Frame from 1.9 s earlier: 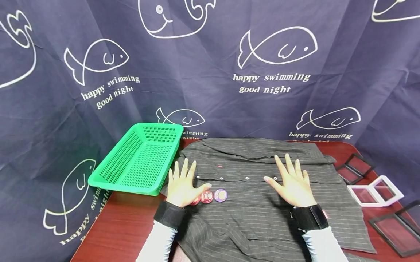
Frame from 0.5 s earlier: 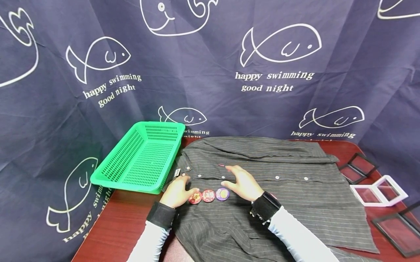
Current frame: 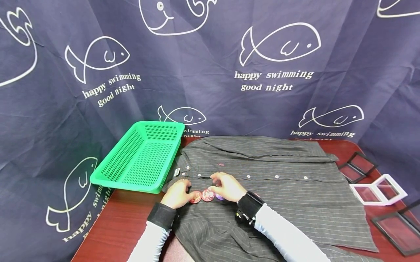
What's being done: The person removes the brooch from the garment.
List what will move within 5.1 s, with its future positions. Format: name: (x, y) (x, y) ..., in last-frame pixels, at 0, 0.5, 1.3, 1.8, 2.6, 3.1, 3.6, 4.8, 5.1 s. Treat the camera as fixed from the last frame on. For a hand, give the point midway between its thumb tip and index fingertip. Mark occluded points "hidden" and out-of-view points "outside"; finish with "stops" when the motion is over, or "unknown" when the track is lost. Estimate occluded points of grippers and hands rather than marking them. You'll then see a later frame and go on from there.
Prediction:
left hand: (197, 192) (197, 195) (196, 195) (196, 195) (196, 194) (195, 195) (196, 199) (198, 201) (199, 202)
right hand: (214, 184) (206, 191) (205, 192) (203, 193) (202, 193) (201, 193) (198, 196) (202, 200) (201, 202)

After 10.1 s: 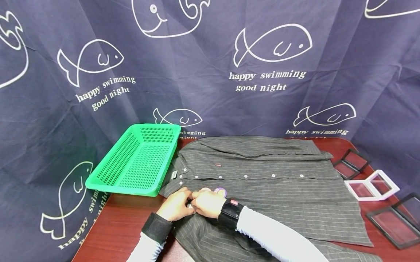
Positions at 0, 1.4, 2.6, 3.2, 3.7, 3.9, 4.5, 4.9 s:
left hand: (196, 208) (197, 206) (193, 202) (192, 202) (192, 200) (192, 199) (194, 199) (197, 200)
right hand: (200, 210) (201, 208) (201, 204) (200, 201) stops

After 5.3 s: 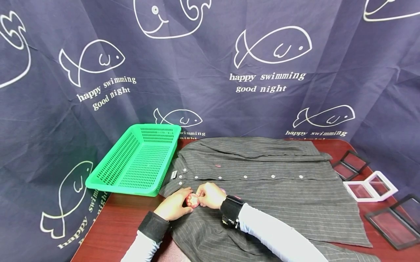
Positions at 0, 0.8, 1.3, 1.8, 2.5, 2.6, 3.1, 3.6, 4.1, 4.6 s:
round red brooch with yellow design: (192, 200) (194, 201) (197, 198) (209, 186) (233, 173) (236, 172) (244, 169) (247, 167) stops
right hand: (203, 201) (203, 201) (206, 199) (219, 187) (242, 175) (245, 174) (253, 171) (256, 170) stops

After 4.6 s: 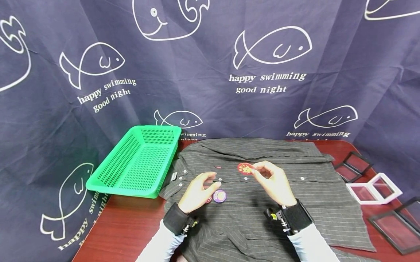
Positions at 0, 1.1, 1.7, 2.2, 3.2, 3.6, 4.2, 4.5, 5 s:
round red brooch with yellow design: (246, 168) (238, 174) (236, 177) (234, 179) (236, 178) stops
left hand: (222, 179) (235, 177) (235, 180) (232, 180) (234, 179) (235, 179) stops
right hand: (256, 170) (248, 178) (247, 180) (245, 182) (250, 168) (247, 170) (243, 176) stops

